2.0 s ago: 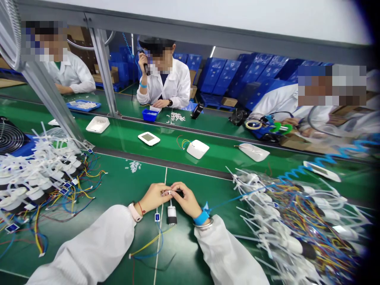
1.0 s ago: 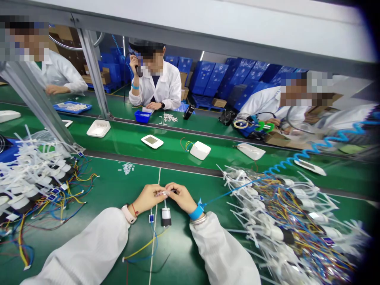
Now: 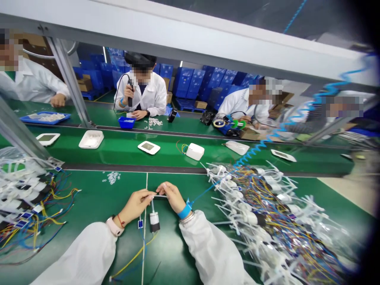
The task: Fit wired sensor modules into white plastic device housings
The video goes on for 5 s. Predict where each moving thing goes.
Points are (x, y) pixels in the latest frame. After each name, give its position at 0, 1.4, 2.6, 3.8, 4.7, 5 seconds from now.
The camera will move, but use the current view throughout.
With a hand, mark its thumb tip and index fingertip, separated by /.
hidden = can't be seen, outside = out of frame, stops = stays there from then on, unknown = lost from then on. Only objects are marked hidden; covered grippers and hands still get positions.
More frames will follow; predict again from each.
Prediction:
white and black wired module with tubes: (154, 220) (142, 228) (138, 224) (153, 237) (150, 185) (150, 184)
white plastic housing shell: (91, 140) (91, 140) (129, 144) (160, 203) (152, 201) (152, 201)
left hand: (154, 196)/(158, 197) (134, 216)/(138, 212) (129, 213)/(128, 215) (149, 218)/(149, 217) (142, 187)/(143, 185) (142, 188)/(143, 185)
right hand: (162, 184)/(158, 190) (140, 172)/(139, 169) (136, 150)/(137, 151) (162, 244)/(146, 247) (156, 188)/(154, 181) (156, 187)/(156, 184)

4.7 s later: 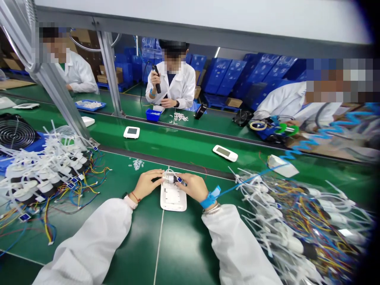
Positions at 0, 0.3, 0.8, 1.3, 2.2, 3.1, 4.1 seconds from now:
left hand: (165, 179)/(166, 177) (164, 179)/(166, 177) (165, 183)/(166, 177) (165, 190)/(167, 179) stops
right hand: (178, 182)/(176, 176) (177, 182)/(177, 178) (166, 183)/(163, 182) (165, 186)/(164, 189) (179, 179)/(179, 178) (181, 186)/(176, 187) (181, 189)/(181, 185)

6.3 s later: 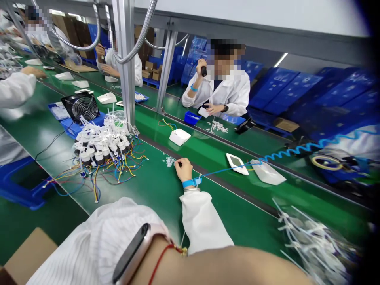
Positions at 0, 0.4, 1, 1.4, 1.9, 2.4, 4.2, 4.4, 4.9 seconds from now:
white and black wired module with tubes: hidden hidden hidden (84, 164) (75, 167) (94, 157) (198, 220) stops
white and black wired module with tubes: hidden hidden hidden hidden (67, 177) (82, 175) (72, 194) (72, 195) (78, 163)
right hand: (177, 162)/(176, 164) (176, 163)/(176, 165) (178, 168)/(179, 172) (178, 171)/(179, 173) (178, 172)/(179, 174) (179, 173)/(178, 175) (198, 186)/(198, 186) stops

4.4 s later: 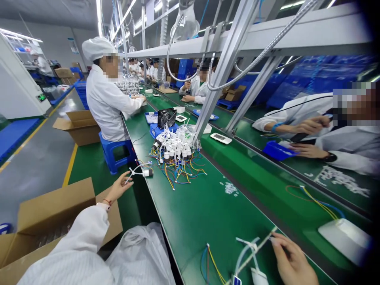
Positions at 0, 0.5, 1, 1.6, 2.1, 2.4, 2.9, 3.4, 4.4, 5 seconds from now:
white and black wired module with tubes: (259, 278) (259, 278) (259, 278) outside outside outside outside outside hidden outside
white and black wired module with tubes: (147, 172) (160, 152) hidden hidden hidden hidden hidden hidden hidden hidden
white plastic housing shell: (206, 128) (206, 128) (206, 128) (206, 128) (206, 128) (206, 128) (206, 128) (206, 128) (240, 155) (283, 202)
left hand: (132, 180)/(130, 172) (157, 144)/(155, 144) (165, 141)/(165, 135) (279, 268)/(281, 268) (275, 270)/(272, 273) (279, 273)/(284, 278) (280, 276)/(286, 281) (287, 278)/outside (249, 256)/(260, 265) (256, 270)/(263, 264)
right hand: (272, 242)/(271, 241) (274, 243)/(272, 243) (278, 243)/(274, 246) outside/(299, 284) (283, 273)/(277, 271) (283, 272)/(282, 273) (285, 271)/(283, 278) (294, 278)/(289, 274) (241, 159)/(240, 158) (290, 212)/(287, 220)

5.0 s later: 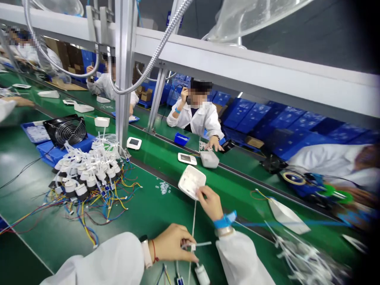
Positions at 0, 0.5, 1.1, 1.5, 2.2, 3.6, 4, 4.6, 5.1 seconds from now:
white and black wired module with tubes: (202, 275) (205, 274) (212, 274) (211, 228) (195, 212) stops
white plastic housing shell: (192, 182) (206, 232) (251, 265) (251, 265) (212, 242) (211, 236) stops
left hand: (196, 261)/(197, 249) (208, 283)/(201, 280) outside (206, 221)/(205, 220) (191, 213)/(192, 211) (190, 227)/(191, 215) stops
right hand: (197, 190)/(197, 196) (207, 245)/(205, 251) outside/(192, 262) (219, 235)/(216, 230) (199, 219)/(200, 216) (210, 221)/(207, 219) (205, 223)/(203, 219) (204, 226)/(202, 224) (207, 227)/(200, 224)

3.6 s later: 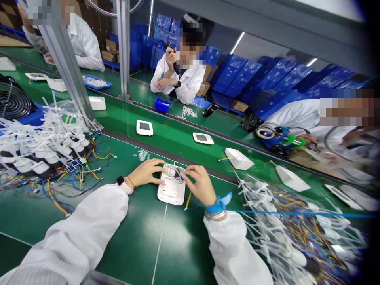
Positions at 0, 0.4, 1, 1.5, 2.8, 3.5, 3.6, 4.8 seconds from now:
white plastic housing shell: (172, 187) (171, 188) (172, 188) (173, 188) (173, 187) (178, 187) (178, 189) (173, 124)
left hand: (165, 184)/(166, 174) (164, 184)/(167, 174) (165, 184)/(167, 174) (165, 184)/(166, 174) (165, 184)/(166, 175) (166, 176)/(167, 164) (166, 174)/(167, 162) (175, 131)/(174, 129)
right hand: (182, 176)/(181, 175) (180, 179)/(178, 176) (179, 181)/(177, 180) (182, 182)/(176, 180) (179, 186)/(179, 180) (185, 184)/(185, 190) (185, 183)/(185, 189) (188, 162)/(186, 161)

